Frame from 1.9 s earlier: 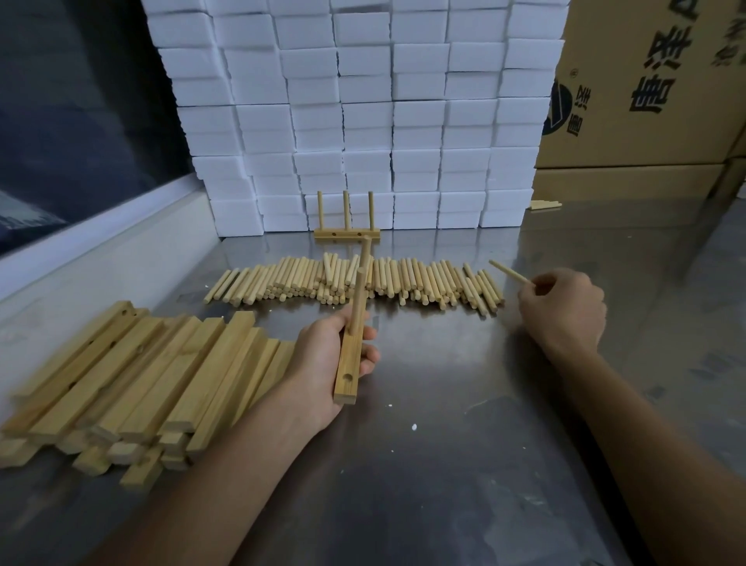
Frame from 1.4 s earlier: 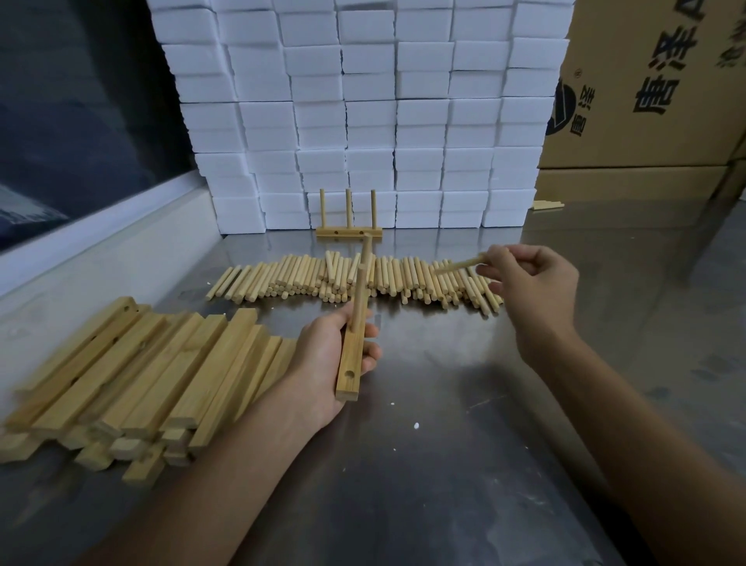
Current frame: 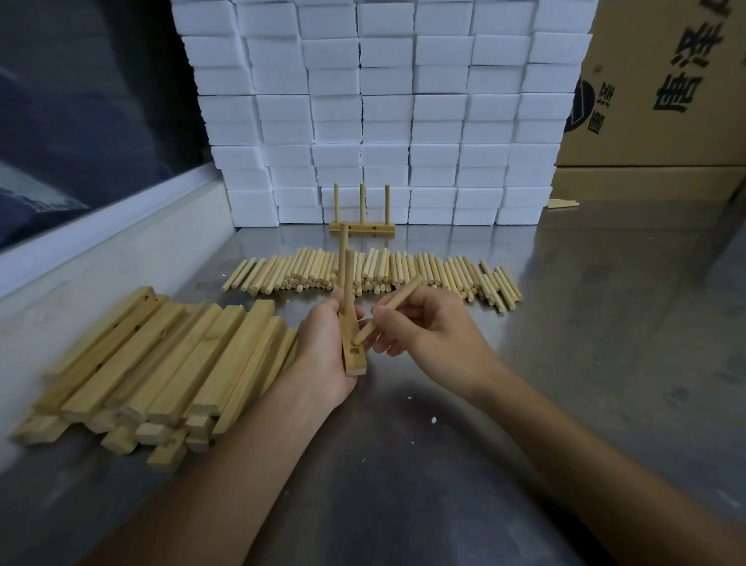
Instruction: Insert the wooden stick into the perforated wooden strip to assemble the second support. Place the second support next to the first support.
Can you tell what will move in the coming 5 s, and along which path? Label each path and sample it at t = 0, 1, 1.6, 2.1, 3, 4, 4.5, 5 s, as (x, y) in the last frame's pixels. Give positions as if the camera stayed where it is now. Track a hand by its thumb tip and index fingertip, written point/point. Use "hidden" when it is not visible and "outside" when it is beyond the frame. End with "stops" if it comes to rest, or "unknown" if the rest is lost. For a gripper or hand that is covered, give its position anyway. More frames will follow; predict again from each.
wooden strip with two pegs fitted: (351, 330) (353, 330) (353, 326) (348, 324) (389, 277) (362, 231) stops
round wooden dowel: (389, 309) (365, 315) (368, 315) (375, 320) (446, 243) (391, 204) stops
left hand: (345, 292)/(363, 308) (349, 296)/(376, 310) (342, 301)/(369, 315) (330, 298)/(357, 310) (357, 294)/(345, 287) (403, 328)/(390, 316) stops
right hand: (377, 309)/(373, 318) (354, 332)/(361, 336) (350, 329)/(373, 342) (351, 352)/(363, 343) (436, 281)/(442, 273) (388, 229)/(393, 229) (393, 243)/(393, 234) (389, 227)/(391, 220)

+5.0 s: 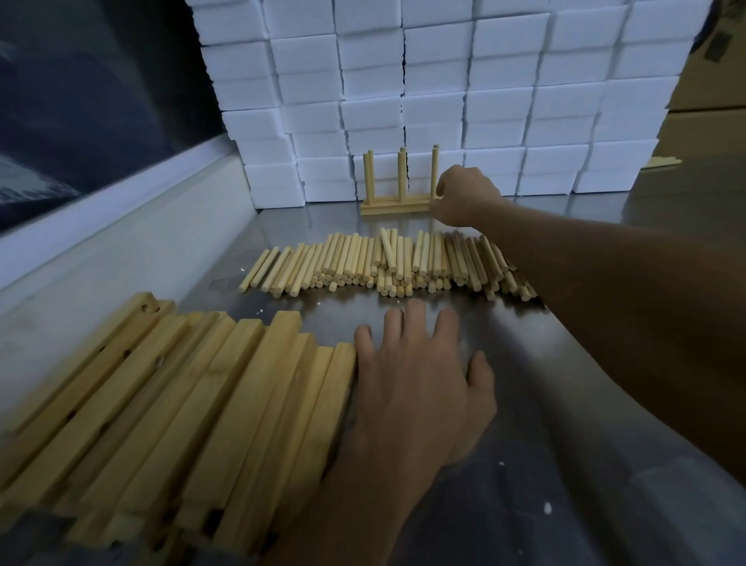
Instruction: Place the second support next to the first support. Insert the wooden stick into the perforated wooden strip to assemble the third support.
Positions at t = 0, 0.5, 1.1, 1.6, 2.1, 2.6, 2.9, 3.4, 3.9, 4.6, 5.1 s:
perforated wooden strip: (321, 426) (321, 426) (311, 422) (392, 351) (470, 315) (456, 305) (430, 307) (450, 329) (447, 331) (454, 334) (463, 334)
round wooden dowel: hidden hidden hidden hidden hidden hidden hidden hidden (617, 269) (623, 288) (633, 310)
left hand: (479, 350)/(452, 323) (452, 338)/(425, 316) (400, 350)/(404, 366) (415, 317)/(416, 331) (452, 285)/(447, 262) (445, 274)/(448, 260) (442, 276)/(433, 271) (434, 291)/(446, 295) (430, 302)/(443, 294) (435, 310)/(448, 292) (446, 308)/(447, 284)
right hand: (440, 203)/(441, 194) (455, 188)/(461, 179) (539, 259)/(528, 257) (520, 269)/(512, 265) (470, 285)/(461, 271) (468, 290)/(458, 265) (515, 271)/(502, 258) (582, 290)/(599, 278) (568, 301)/(594, 298) (632, 296)/(627, 322) (647, 329)/(650, 324)

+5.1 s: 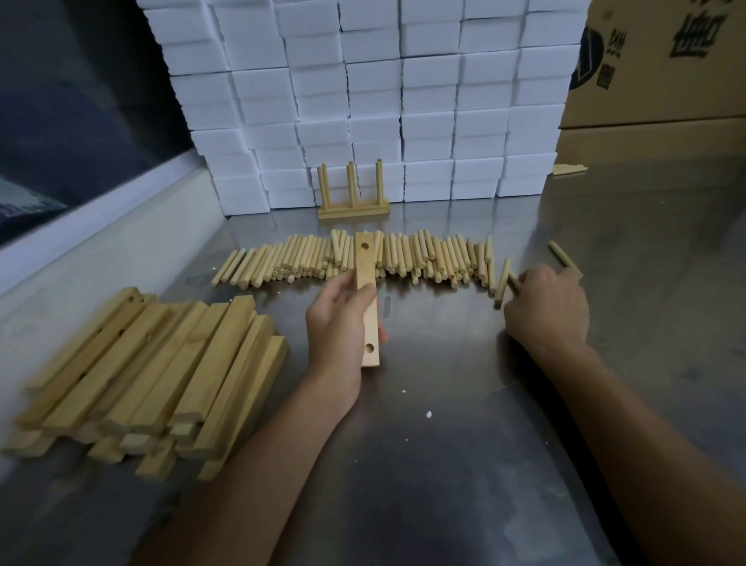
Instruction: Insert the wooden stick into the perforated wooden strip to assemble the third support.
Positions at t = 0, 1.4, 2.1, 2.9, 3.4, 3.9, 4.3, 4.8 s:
perforated wooden strip: (367, 299) (380, 275) (393, 283) (353, 276) (361, 271) (370, 272) (372, 272) (376, 268)
round wooden dowel: (518, 286) (420, 255) (431, 267) (353, 206) (371, 205) (383, 204) (390, 205) (416, 219)
round wooden dowel: hidden (532, 289) (532, 289) (523, 278) (468, 262) (448, 245) (412, 263) (412, 265)
left hand: (370, 287)/(369, 269) (388, 285)/(369, 252) (396, 299)/(389, 262) (354, 269)/(362, 263) (360, 268)/(369, 276) (373, 280)/(379, 270) (374, 280)/(382, 267) (378, 284)/(384, 262)
right hand: (524, 299)/(527, 295) (451, 279)/(423, 249) (439, 265)/(432, 280) (528, 293)/(527, 297) (444, 249)/(457, 265) (435, 246)/(432, 256) (417, 259)/(411, 258) (408, 264)/(406, 260)

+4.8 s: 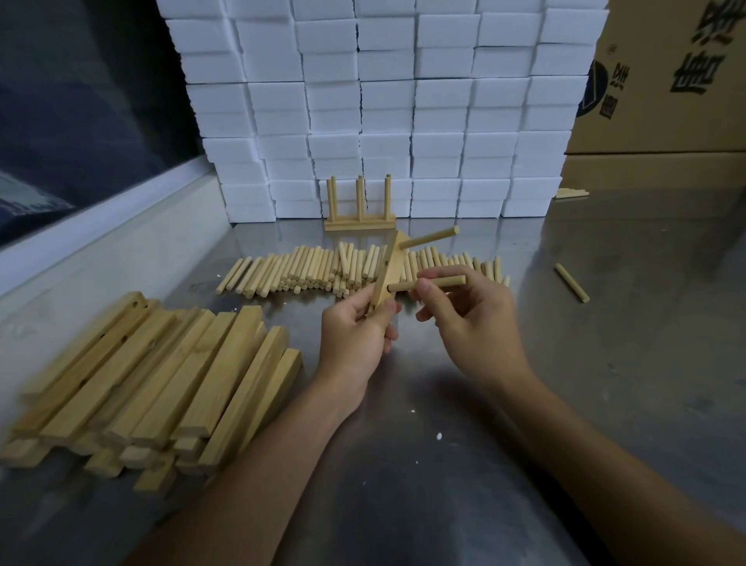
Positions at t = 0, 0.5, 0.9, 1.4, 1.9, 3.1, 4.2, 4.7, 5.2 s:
perforated wooden strip: (387, 284) (387, 284) (391, 286) (370, 290) (367, 277) (380, 279) stops
round wooden dowel: (429, 237) (426, 237) (435, 244) (387, 227) (366, 210) (400, 214) (394, 217) (410, 220) (391, 219)
round wooden dowel: (428, 284) (424, 288) (424, 288) (386, 265) (374, 246) (405, 255) (399, 258) (411, 263) (409, 247)
round wooden dowel: (506, 285) (506, 285) (506, 285) (506, 285) (499, 269) (438, 288) (394, 311) (392, 313) (431, 277)
left hand: (388, 299)/(395, 278) (388, 300)/(392, 279) (390, 299)/(398, 282) (372, 295)/(381, 287) (370, 289)/(379, 275) (371, 285)/(389, 278) (361, 285)/(372, 276) (368, 283)/(372, 269) (377, 286)/(386, 278)
right hand: (421, 282)/(419, 278) (416, 289)/(412, 280) (412, 285)/(414, 287) (420, 294)/(429, 280) (496, 298)/(502, 307) (407, 291)/(455, 326) (396, 316)/(385, 315) (394, 310)/(392, 314) (406, 287)/(417, 293)

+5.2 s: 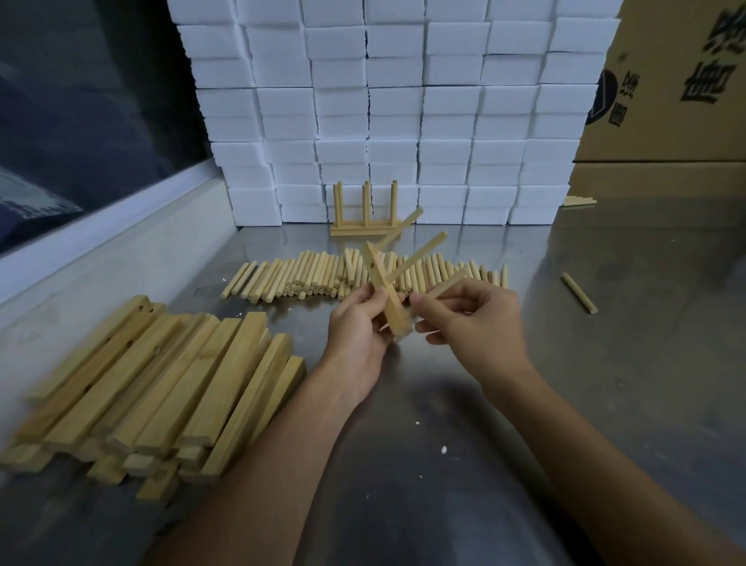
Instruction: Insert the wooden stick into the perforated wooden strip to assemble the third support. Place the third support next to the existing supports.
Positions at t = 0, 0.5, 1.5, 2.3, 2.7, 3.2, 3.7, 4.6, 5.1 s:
perforated wooden strip: (386, 289) (375, 289) (379, 224) (362, 234) stops
round wooden dowel: (399, 229) (355, 231) (350, 191) (337, 205) stops
round wooden dowel: (416, 257) (397, 250) (384, 190) (365, 206) stops
round wooden dowel: (438, 289) (439, 273) (417, 194) (392, 206) stops
darker perforated wooden strip: hidden hidden hidden (255, 381) (255, 381) (255, 381) (255, 381) (245, 399) (285, 360)
left hand: (382, 293)/(392, 285) (393, 299)/(395, 287) (380, 312)/(382, 322) (383, 308)/(384, 314) (382, 312)/(383, 321) (389, 317)/(390, 326) (353, 338)/(354, 324) (339, 348)/(340, 325) (351, 328)/(349, 298)
right hand: (412, 296)/(423, 302) (416, 306)/(420, 304) (411, 221)/(417, 224) (396, 240)/(396, 236) (398, 213)/(404, 212) (441, 295)/(435, 311) (457, 297)/(451, 311) (450, 301)/(445, 315) (449, 300)/(444, 314)

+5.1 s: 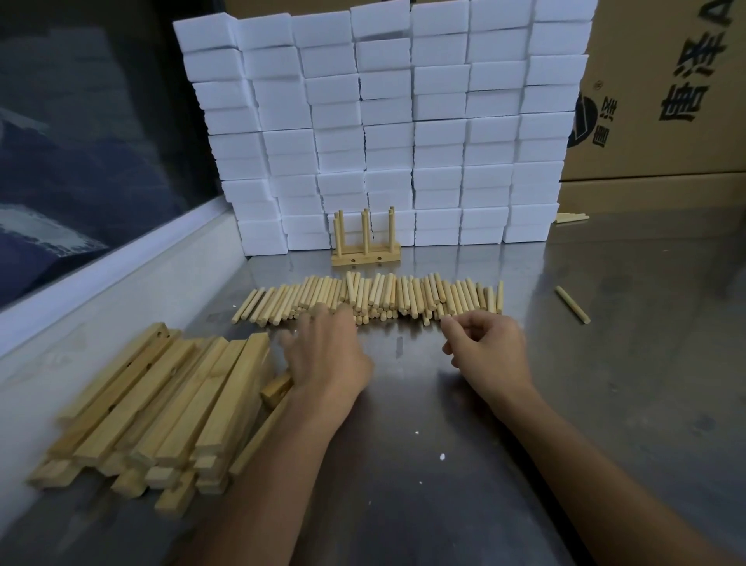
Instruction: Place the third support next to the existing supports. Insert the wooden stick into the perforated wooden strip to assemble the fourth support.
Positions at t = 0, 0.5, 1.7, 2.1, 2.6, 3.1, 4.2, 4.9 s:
darker perforated wooden strip: (291, 379) (352, 299) (385, 337) (396, 336) (398, 339) (397, 339) (399, 337) (405, 318)
round wooden dowel: (572, 305) (572, 305) (572, 305) (572, 305) (572, 304) (539, 313) (486, 306) (440, 301)
left hand: (353, 346)/(350, 318) (361, 302)/(365, 268) (387, 326)/(382, 304) (403, 325)/(389, 300) (404, 329)/(394, 305) (404, 329)/(394, 307) (409, 327)/(397, 302) (416, 319)/(405, 290)
right hand: (444, 315)/(439, 329) (444, 317)/(439, 329) (446, 314)/(447, 336) (491, 296)/(491, 304) (525, 316)/(552, 318) (549, 326)/(544, 325) (470, 280)/(475, 314) (435, 299)/(434, 295)

